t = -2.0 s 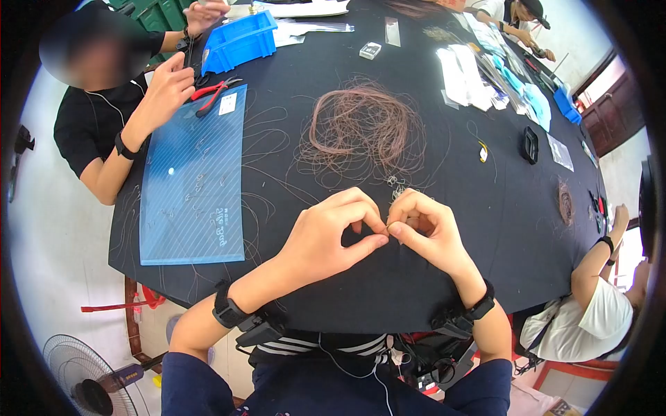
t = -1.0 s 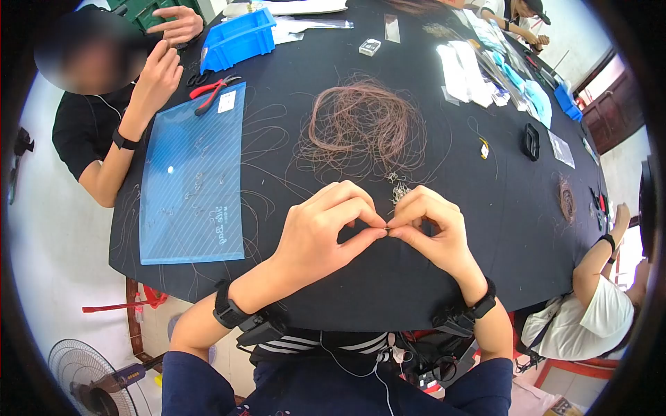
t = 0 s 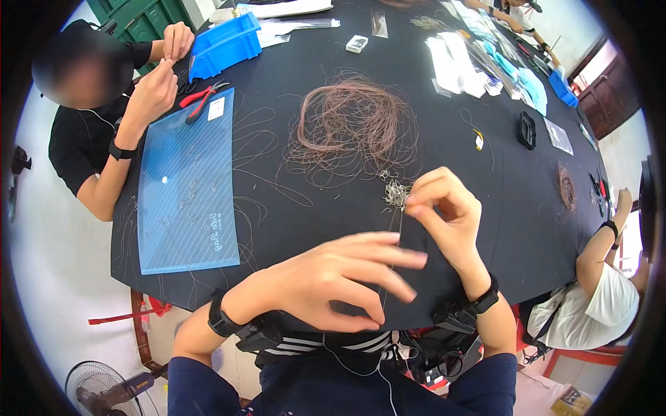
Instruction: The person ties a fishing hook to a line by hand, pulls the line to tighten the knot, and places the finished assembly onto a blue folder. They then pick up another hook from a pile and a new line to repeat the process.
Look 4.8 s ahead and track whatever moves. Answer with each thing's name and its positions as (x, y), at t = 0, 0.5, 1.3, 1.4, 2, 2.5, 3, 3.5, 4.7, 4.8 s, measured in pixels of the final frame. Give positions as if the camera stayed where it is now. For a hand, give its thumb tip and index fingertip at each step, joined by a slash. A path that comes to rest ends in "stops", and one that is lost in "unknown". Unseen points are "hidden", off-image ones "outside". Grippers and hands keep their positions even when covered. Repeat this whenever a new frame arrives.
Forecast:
small silver fishing hook: hidden (387, 210) (376, 216) (375, 215) (372, 212) (370, 207) (372, 214) hidden hidden hidden
left hand: (376, 324)/(381, 322) (364, 229)/(381, 208) (367, 221)/(366, 211) (367, 220)/(366, 209) (362, 214)/(363, 205) (364, 207)/(362, 203) (365, 217)/(364, 212) (371, 234)/(364, 224) (378, 222)/(385, 221) (383, 223)/(387, 220)
right hand: (407, 205)/(411, 197) (435, 175)/(440, 169) (387, 221)/(387, 213) (389, 219)/(390, 210) (388, 222)/(385, 214) (390, 220)/(387, 214) (389, 217)/(390, 208) (381, 228)/(380, 222) (389, 221)/(393, 215) (388, 220)/(390, 213)

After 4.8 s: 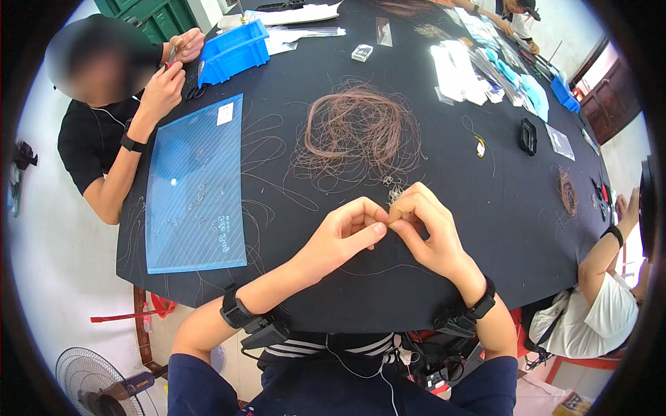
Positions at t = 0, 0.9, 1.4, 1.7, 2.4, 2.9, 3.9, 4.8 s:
small silver fishing hook: hidden (385, 217) (385, 223) (364, 205) (374, 220) (378, 223) (373, 214) (370, 213)
strand of brown fishing line: (393, 266) (390, 269) (359, 256) (384, 213) (399, 234) (393, 236) (376, 238) (370, 240)
left hand: (386, 226)/(389, 224) (372, 221)/(375, 214) (370, 219)/(375, 214) (350, 203)/(353, 199) (362, 217)/(366, 211) (364, 225)/(367, 222) (360, 216)/(363, 215) (360, 222)/(361, 220)
right hand: (390, 223)/(392, 217) (392, 219)/(392, 213) (362, 268)/(343, 227) (448, 198)/(431, 216) (439, 199)/(442, 185) unknown

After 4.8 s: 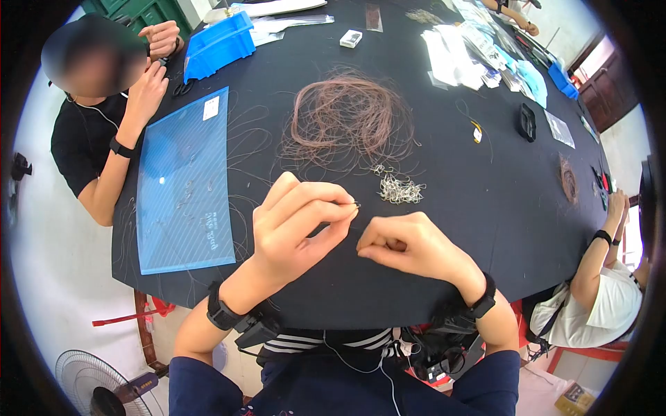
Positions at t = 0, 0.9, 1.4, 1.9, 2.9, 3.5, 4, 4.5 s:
small silver fishing hook: (357, 205) (386, 258) (365, 216) (364, 212) (365, 219) (378, 252) (369, 235) (383, 253)
strand of brown fishing line: (359, 233) (378, 233) (367, 247) (369, 234) (363, 240) (389, 248) (364, 248) (392, 251)
left hand: (347, 214)/(347, 212) (370, 255)/(372, 251) (352, 221)/(354, 216) (350, 219)/(351, 215) (352, 219)/(348, 218) (358, 254)/(367, 248) (354, 233)/(356, 232) (368, 252)/(371, 250)
right hand: (367, 255)/(368, 248) (380, 221)/(385, 217) (375, 270)/(375, 266) (379, 253)/(383, 248) (376, 265)/(373, 262) (399, 232)/(391, 226) (372, 260)/(371, 254) (395, 234)/(390, 231)

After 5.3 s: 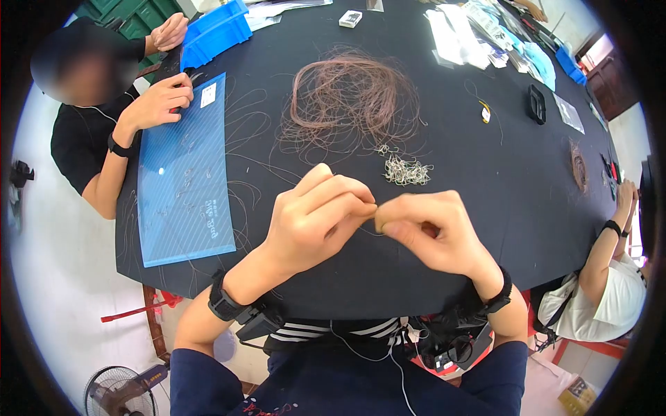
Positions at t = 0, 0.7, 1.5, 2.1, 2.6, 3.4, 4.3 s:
small silver fishing hook: (376, 211) (371, 203) (377, 209) (398, 242) (376, 208) (376, 210) (390, 238)
strand of brown fishing line: (371, 232) (368, 231) (364, 235) (401, 221) (374, 237) (366, 238) hidden
left hand: (361, 212)/(363, 210) (358, 207)/(359, 206) (363, 213)/(363, 208) (378, 244)/(380, 240) (362, 211)/(361, 208) (360, 211)/(359, 207) (370, 235)/(372, 232)
right hand: (386, 226)/(379, 222) (376, 257)/(369, 252) (376, 247)/(374, 243) (404, 202)/(403, 202) (386, 266)/(382, 262) (377, 260)/(373, 256) (378, 228)/(378, 222)

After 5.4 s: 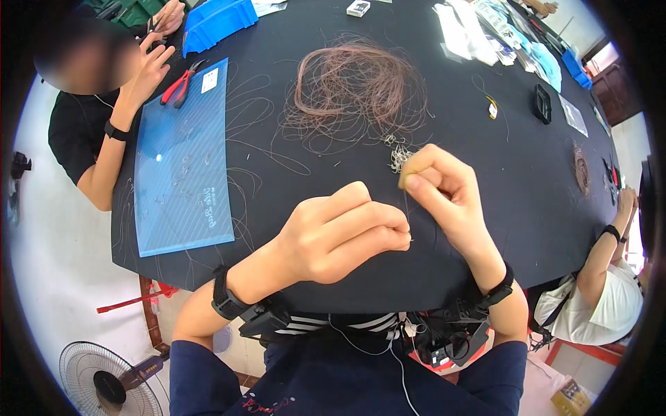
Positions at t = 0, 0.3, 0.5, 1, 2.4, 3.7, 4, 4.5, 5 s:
small silver fishing hook: (411, 240) (400, 217) (361, 172) (313, 115) (381, 196) (237, 99) (202, 90) (337, 206) (373, 309)
strand of brown fishing line: (406, 210) (382, 205) (365, 201) (344, 182) (388, 190) (409, 84) (418, 66) (406, 181) (378, 255)
left hand: (390, 239)/(397, 233) (385, 210)/(385, 207) (349, 161)/(344, 158) (299, 111)/(309, 110) (365, 194)/(368, 188) (231, 104)/(223, 102) (195, 99)/(186, 99) (332, 200)/(324, 189) (366, 312)/(365, 277)
right hand: (405, 182)/(406, 185) (381, 210)/(388, 212) (371, 223)/(376, 227) (362, 240)/(351, 186) (389, 204)/(389, 190) (547, 116)/(547, 111) (586, 127)/(585, 120) (564, 137)/(563, 126) (407, 316)/(401, 296)

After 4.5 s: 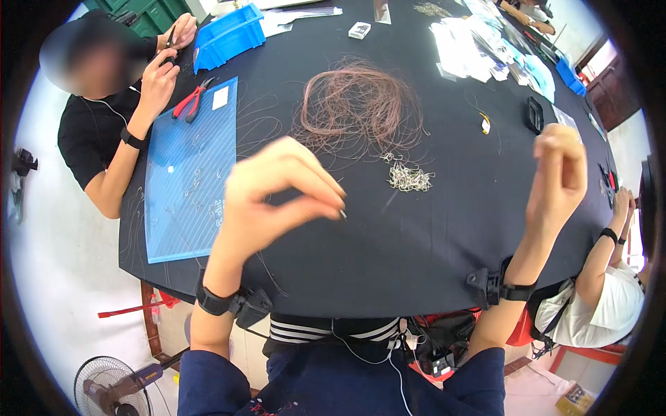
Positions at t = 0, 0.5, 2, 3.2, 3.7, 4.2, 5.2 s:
small silver fishing hook: (342, 214) (373, 302) (382, 311) (377, 239) (372, 235) (240, 180) (242, 170)
strand of brown fishing line: (401, 192) (377, 256) (391, 265) hidden (375, 250) (314, 208) (286, 201)
left hand: (338, 209)/(331, 200) (368, 306)/(367, 274) (379, 318)/(384, 296) (364, 244)/(364, 223) (361, 239)/(357, 221) (236, 179)/(221, 175) (235, 171)/(230, 167)
right hand: (545, 146)/(544, 137) (404, 309)/(398, 290) (384, 314)/(407, 277) (380, 238)/(378, 240) (385, 238)/(384, 246) (397, 238)/(382, 238) (343, 260)/(330, 242)

